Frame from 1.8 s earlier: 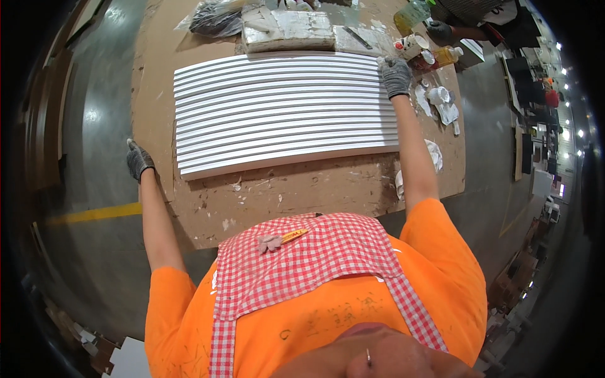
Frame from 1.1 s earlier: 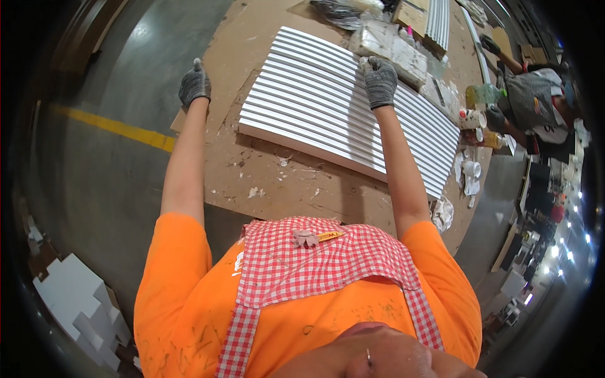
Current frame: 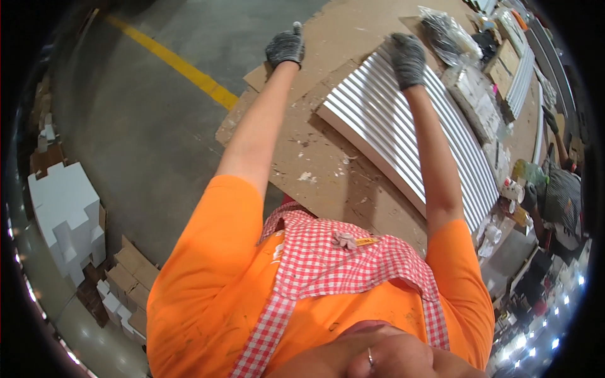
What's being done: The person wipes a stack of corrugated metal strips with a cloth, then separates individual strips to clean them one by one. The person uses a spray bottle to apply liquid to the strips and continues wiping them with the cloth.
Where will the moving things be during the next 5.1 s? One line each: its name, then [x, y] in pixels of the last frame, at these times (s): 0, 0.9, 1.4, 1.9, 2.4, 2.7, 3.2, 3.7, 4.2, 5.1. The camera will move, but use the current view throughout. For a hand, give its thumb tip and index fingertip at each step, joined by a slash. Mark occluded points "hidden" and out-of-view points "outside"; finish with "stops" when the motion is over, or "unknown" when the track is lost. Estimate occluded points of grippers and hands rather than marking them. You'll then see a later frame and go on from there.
small white wiping pad: [389, 40] [382, 43] [375, 42] [391, 56] [369, 70] [366, 67] [364, 73] [354, 80] [333, 84] [343, 82]
right hand: [391, 40]/[392, 37] [380, 44]/[383, 42] [376, 43]/[377, 42] [392, 56]/[395, 51] [370, 72]/[371, 67] [368, 68]/[367, 60] [366, 75]/[368, 67] [356, 81]/[358, 75] [333, 83]/[332, 78] [344, 88]/[345, 84]

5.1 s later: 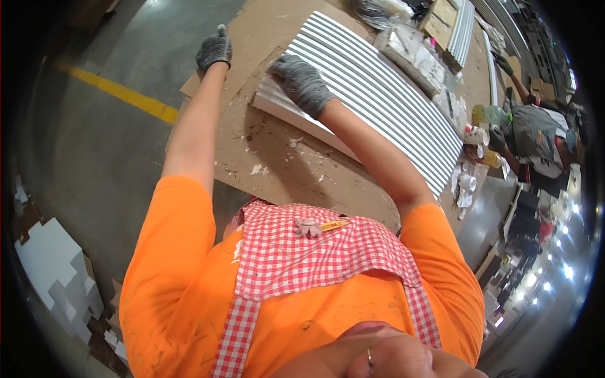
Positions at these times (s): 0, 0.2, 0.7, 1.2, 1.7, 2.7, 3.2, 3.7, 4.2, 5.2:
small white wiping pad: [271, 70] [262, 74] [262, 85] [254, 86] [263, 88] [437, 201] [443, 185] [447, 188] [445, 183] [452, 180]
left hand: [222, 26]/[221, 41] [221, 26]/[220, 41] [223, 26]/[221, 44] [223, 24]/[222, 43] [220, 25]/[215, 42] [215, 25]/[206, 43] stops
right hand: [273, 75]/[273, 72] [270, 83]/[266, 83] [270, 86]/[263, 84] [257, 88]/[253, 84] [272, 102]/[265, 94] [438, 205]/[441, 203] [443, 188]/[448, 186] [443, 192]/[449, 188] [443, 190]/[449, 183] [450, 181]/[456, 176]

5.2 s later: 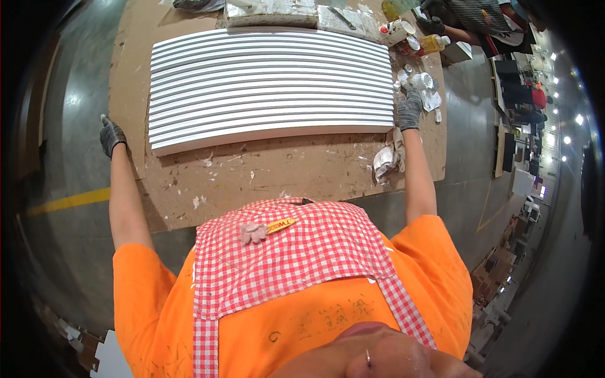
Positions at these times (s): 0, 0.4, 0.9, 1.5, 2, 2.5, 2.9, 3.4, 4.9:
small white wiping pad: [402, 90] [403, 87] [398, 73] [395, 69] [399, 64] [396, 62] [401, 63] [353, 57] [230, 54]
right hand: [401, 93]/[404, 83] [402, 86]/[404, 79] [398, 78]/[402, 70] [395, 76]/[397, 68] [398, 70]/[400, 61] [396, 65]/[399, 58] [398, 60]/[404, 58] [351, 56]/[358, 60] [228, 57]/[233, 57]

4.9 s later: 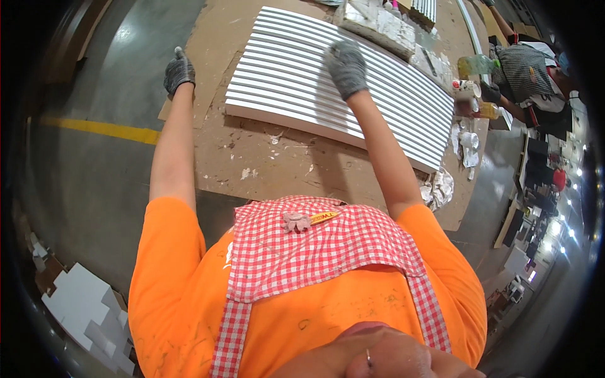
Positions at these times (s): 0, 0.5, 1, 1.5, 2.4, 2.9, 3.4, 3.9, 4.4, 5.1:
small white wiping pad: [331, 51] [389, 80] [429, 107] [454, 129] [464, 144] [472, 142] hidden hidden hidden hidden
thin metal scraper blade: [471, 173] [471, 173] [471, 173] [471, 173] [471, 173] [474, 166] [477, 159] [479, 152] [480, 158] [480, 150]
right hand: [328, 52]/[331, 55] [446, 110]/[445, 113] [442, 110]/[444, 112] [454, 128]/[458, 125] [462, 147]/[464, 147] [474, 146]/[477, 142] [474, 145]/[473, 143] [475, 154]/[475, 153] [482, 154]/[480, 154] [476, 154]/[477, 154]

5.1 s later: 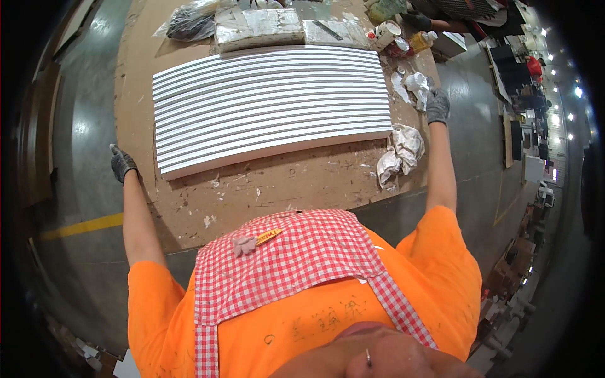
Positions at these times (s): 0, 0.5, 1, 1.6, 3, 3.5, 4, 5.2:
thin metal scraper blade: [430, 85] [428, 96] [403, 77] [287, 36] [322, 85] [214, 88] [157, 109] [154, 132]
stack of white ridged strips: [272, 112] [272, 112] [272, 112] [272, 112] [272, 112] [272, 112] [255, 114] [255, 118]
left hand: [111, 144]/[121, 156] [112, 142]/[123, 156] [115, 136]/[123, 142] [126, 188]/[131, 185] [144, 163]/[144, 156] [173, 121]/[155, 124] [172, 125]/[160, 132] [175, 129]/[163, 133]
right hand: [430, 92]/[432, 91] [430, 100]/[429, 99] [419, 76]/[416, 70] [322, 12]/[312, 7] [353, 83]/[347, 81] [249, 68]/[244, 73] [182, 79]/[182, 83] [176, 104]/[175, 103]

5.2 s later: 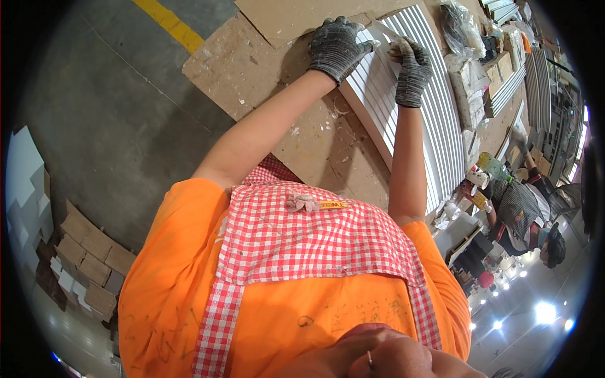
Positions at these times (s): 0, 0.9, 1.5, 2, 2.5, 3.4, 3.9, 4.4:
crumpled white cloth: [421, 240] [421, 240] [421, 240] [421, 240] [421, 240] [435, 234] [432, 61] [380, 49]
thin metal scraper blade: [385, 31] [382, 29] [408, 31] [474, 152] [454, 215] hidden hidden hidden
stack of white ridged strips: [392, 113] [394, 110] [393, 113] [412, 128] [412, 138] [413, 135] [402, 116] [405, 119]
left hand: [375, 45]/[357, 27] [377, 45]/[356, 24] [377, 45]/[357, 23] [365, 38]/[347, 21] [360, 28]/[343, 17] [368, 35]/[349, 21] [377, 44]/[359, 27] [359, 33]/[349, 25]
right hand: [405, 43]/[401, 39] [404, 41]/[399, 39] [422, 45]/[418, 44] [472, 161]/[471, 157] [456, 217]/[453, 218] [434, 227]/[442, 226] [430, 48]/[433, 38] [374, 22]/[380, 14]

